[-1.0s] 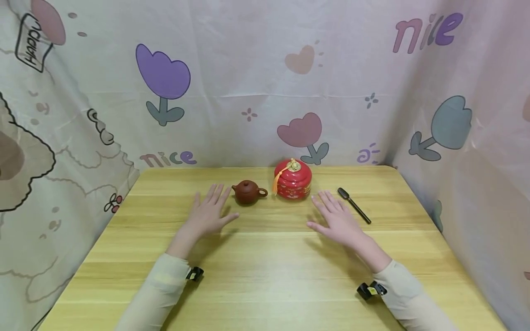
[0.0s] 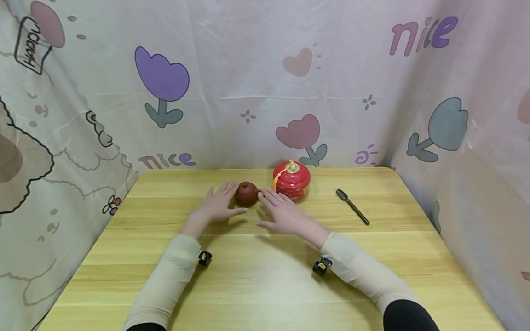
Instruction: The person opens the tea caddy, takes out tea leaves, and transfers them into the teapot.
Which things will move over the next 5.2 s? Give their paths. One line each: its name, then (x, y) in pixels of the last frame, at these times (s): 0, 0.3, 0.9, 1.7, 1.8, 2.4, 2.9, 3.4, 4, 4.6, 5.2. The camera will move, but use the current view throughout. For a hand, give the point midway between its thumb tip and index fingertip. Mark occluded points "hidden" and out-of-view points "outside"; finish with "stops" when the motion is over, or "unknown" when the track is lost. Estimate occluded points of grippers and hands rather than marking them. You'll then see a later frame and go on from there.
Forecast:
brown clay teapot: (246, 196) (245, 196) (245, 197) (252, 205) (253, 206) (263, 213) (273, 219) (284, 225) stops
brown clay teapot lid: (246, 188) (245, 187) (245, 187) (252, 195) (253, 196) (263, 204) (274, 210) (284, 216) stops
left hand: (237, 197) (236, 198) (235, 200) (242, 209) (243, 210) (253, 218) (263, 226) (273, 234) (273, 229) (275, 216) (275, 219)

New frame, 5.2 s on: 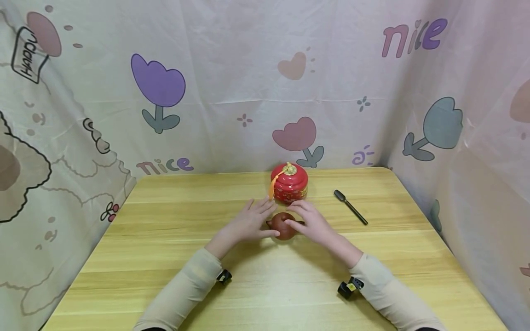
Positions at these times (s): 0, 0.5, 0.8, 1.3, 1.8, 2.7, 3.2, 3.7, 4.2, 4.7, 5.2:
brown clay teapot lid: (283, 220) (282, 219) (283, 220) (292, 212) (310, 210) (315, 223) (318, 227) stops
right hand: (281, 217) (277, 219) (278, 218) (287, 210) (306, 209) (311, 223) (313, 226) (316, 226) (315, 210) (307, 184) (296, 179)

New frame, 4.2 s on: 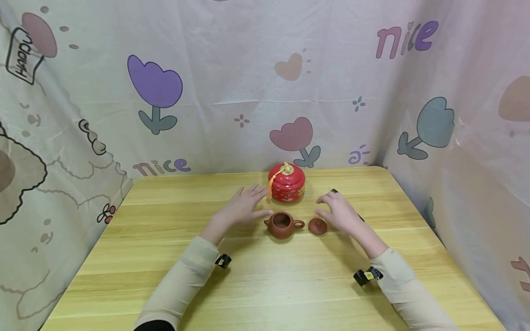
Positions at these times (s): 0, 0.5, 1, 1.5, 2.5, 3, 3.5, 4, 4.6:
red caddy lid with gold tassel: (287, 173) (287, 173) (287, 173) (287, 173) (288, 172) (288, 172) (286, 170) (274, 168) (258, 176)
right hand: (313, 208) (304, 183) (293, 179) stops

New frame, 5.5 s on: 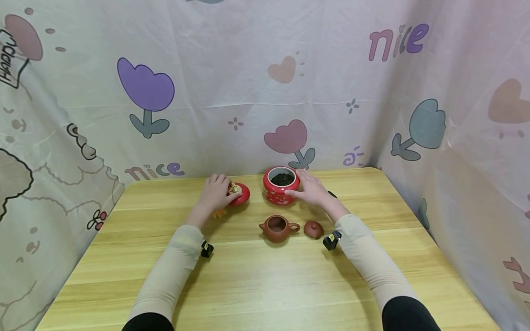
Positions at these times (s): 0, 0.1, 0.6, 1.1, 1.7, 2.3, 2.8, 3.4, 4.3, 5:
dark tea scoop: (333, 195) (333, 195) (333, 195) (333, 195) (333, 195) (333, 195) (333, 195) (333, 195) (339, 205) (342, 202)
left hand: (229, 191) (229, 192) (227, 194) (227, 193) (229, 192) (238, 189) (256, 179) unknown

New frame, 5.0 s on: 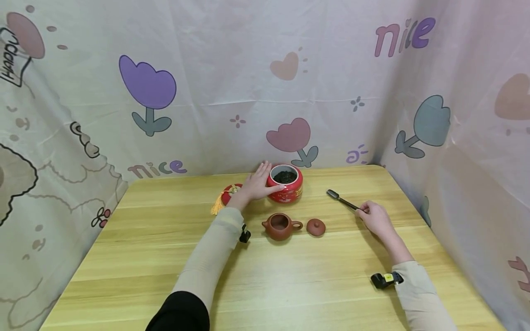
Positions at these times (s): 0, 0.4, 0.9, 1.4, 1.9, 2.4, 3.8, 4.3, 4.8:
dark tea scoop: (346, 202) (345, 202) (342, 195) (330, 186) (318, 179) (309, 177) (294, 171) (292, 176) (294, 177)
right hand: (356, 212) (358, 210) (357, 203) (348, 192) (334, 183) (320, 179) (293, 173) (289, 179) (295, 177)

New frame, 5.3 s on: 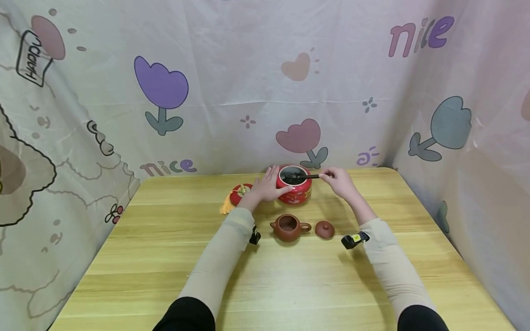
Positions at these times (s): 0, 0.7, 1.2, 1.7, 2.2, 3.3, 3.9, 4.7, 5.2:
dark tea scoop: (311, 177) (313, 176) (317, 173) (321, 176) (317, 189) (311, 218) (308, 216) (310, 213) (322, 199)
right hand: (316, 176) (322, 176) (325, 173) (331, 176) (332, 188) (321, 216) (317, 216) (321, 212) (335, 199)

